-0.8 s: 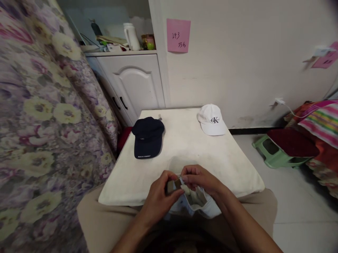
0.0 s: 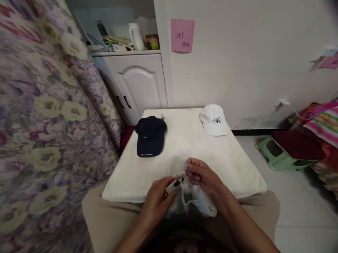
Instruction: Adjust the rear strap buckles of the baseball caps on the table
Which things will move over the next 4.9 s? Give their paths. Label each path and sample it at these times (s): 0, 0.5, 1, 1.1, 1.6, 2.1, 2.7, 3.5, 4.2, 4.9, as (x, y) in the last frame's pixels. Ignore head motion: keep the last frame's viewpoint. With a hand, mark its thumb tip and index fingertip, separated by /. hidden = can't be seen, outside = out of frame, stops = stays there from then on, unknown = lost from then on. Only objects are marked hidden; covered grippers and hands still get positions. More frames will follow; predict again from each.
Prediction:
light blue denim baseball cap: (189, 195) (179, 189) (177, 192) (177, 192) (177, 193) stops
left hand: (176, 191)/(176, 180) (160, 172)/(167, 171) (164, 179)/(166, 180) (164, 179)/(166, 181) (164, 179)/(168, 180) (165, 178)/(168, 181) (166, 179)/(171, 180) (169, 180)/(173, 185) (171, 181)/(170, 184) (169, 178)/(166, 182)
right hand: (186, 166)/(189, 170) (189, 163)/(191, 167) (172, 174)/(173, 177) (170, 175)/(171, 178) (170, 176)/(170, 180) (171, 177)/(172, 181) (171, 178)/(172, 182) (175, 183)/(175, 185) (175, 184)/(175, 185) (173, 181)/(175, 180)

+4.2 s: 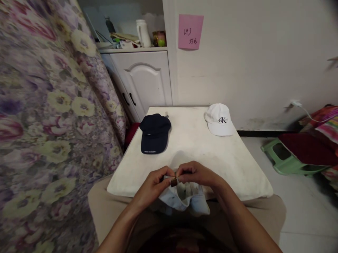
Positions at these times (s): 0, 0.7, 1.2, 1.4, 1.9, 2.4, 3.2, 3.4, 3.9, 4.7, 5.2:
left hand: (175, 178)/(174, 181) (173, 175)/(170, 179) (175, 177)/(172, 182) (174, 175)/(172, 180) (173, 176)/(171, 179) (173, 177)/(170, 180) (175, 181)/(171, 185) (173, 180)/(170, 183) (176, 182)/(172, 185) (180, 185)/(177, 191) (177, 176)/(175, 189)
right hand: (179, 181)/(179, 182) (178, 178)/(179, 178) (177, 182)/(178, 182) (176, 178)/(178, 179) (176, 181)/(178, 176) (177, 180)/(179, 181) (177, 185)/(180, 188) (180, 184)/(182, 190) (178, 187)/(181, 190) (179, 192)/(180, 192) (181, 191)/(181, 190)

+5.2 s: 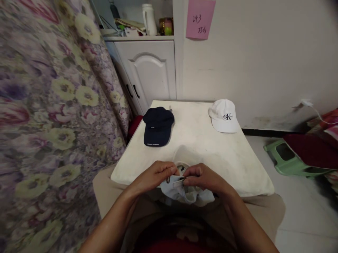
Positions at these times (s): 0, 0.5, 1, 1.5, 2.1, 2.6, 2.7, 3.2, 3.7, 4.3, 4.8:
left hand: (178, 168)/(176, 181) (181, 178)/(177, 183) (183, 177)/(179, 183) (178, 170)/(181, 175) (185, 177)/(183, 182) (186, 177)/(183, 182) (186, 177)/(183, 182) (187, 178)/(184, 184) (188, 180)/(185, 185) (177, 165)/(181, 176) (180, 166)/(183, 176)
right hand: (182, 183)/(182, 182) (189, 180)/(191, 182) (188, 180)/(187, 182) (188, 181)/(187, 182) (191, 180)/(192, 182) (190, 180)/(192, 183) (189, 180)/(192, 183) (189, 182)/(193, 184) (190, 182)/(193, 184) (190, 183)/(189, 183) (189, 182)/(189, 182)

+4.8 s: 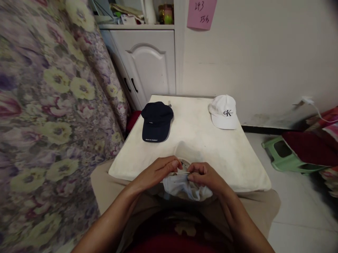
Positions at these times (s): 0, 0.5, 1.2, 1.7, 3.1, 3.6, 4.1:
light blue denim baseball cap: (186, 180) (187, 180) (191, 181) (195, 180) (204, 178) (204, 182) (195, 181)
left hand: (179, 162)/(182, 172) (181, 162)/(183, 171) (191, 179)/(186, 183) (192, 177)/(186, 180) (204, 175)/(208, 169) (207, 184)/(220, 163) (193, 174)/(201, 165)
right hand: (187, 178)/(188, 178) (185, 177)/(189, 177) (196, 180)/(192, 173) (205, 167)/(201, 169) (221, 185)/(221, 190) (208, 178)/(208, 178) (201, 178)/(203, 174)

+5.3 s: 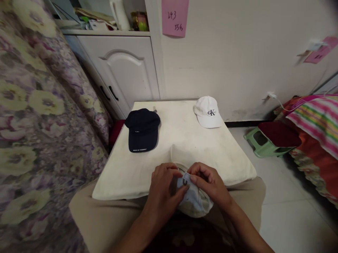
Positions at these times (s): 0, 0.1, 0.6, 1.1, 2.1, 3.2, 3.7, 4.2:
left hand: (185, 185)/(182, 179) (185, 187)/(183, 177) (189, 190)/(187, 176) (189, 187)/(187, 179) (190, 185)/(186, 179) (196, 189)/(190, 181) (192, 190)/(186, 186) (187, 188)/(184, 186)
right hand: (190, 177)/(192, 180) (190, 177)/(193, 180) (192, 176)/(194, 181) (192, 177)/(196, 182) (191, 178)/(196, 182) (195, 181)/(195, 181) (195, 184)/(197, 184) (197, 187)/(195, 185)

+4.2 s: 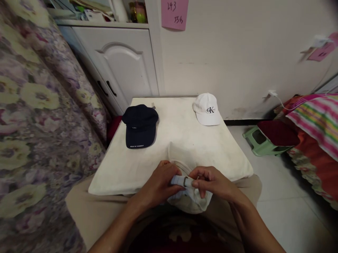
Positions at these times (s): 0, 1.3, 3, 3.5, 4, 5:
light blue denim baseball cap: (189, 186) (186, 186) (190, 168) (184, 154) (182, 150) (185, 152)
left hand: (182, 185)/(178, 183) (187, 186)/(184, 187) (164, 139)/(176, 148) (164, 133)/(175, 141) (162, 133)/(171, 130) (166, 139)/(172, 137)

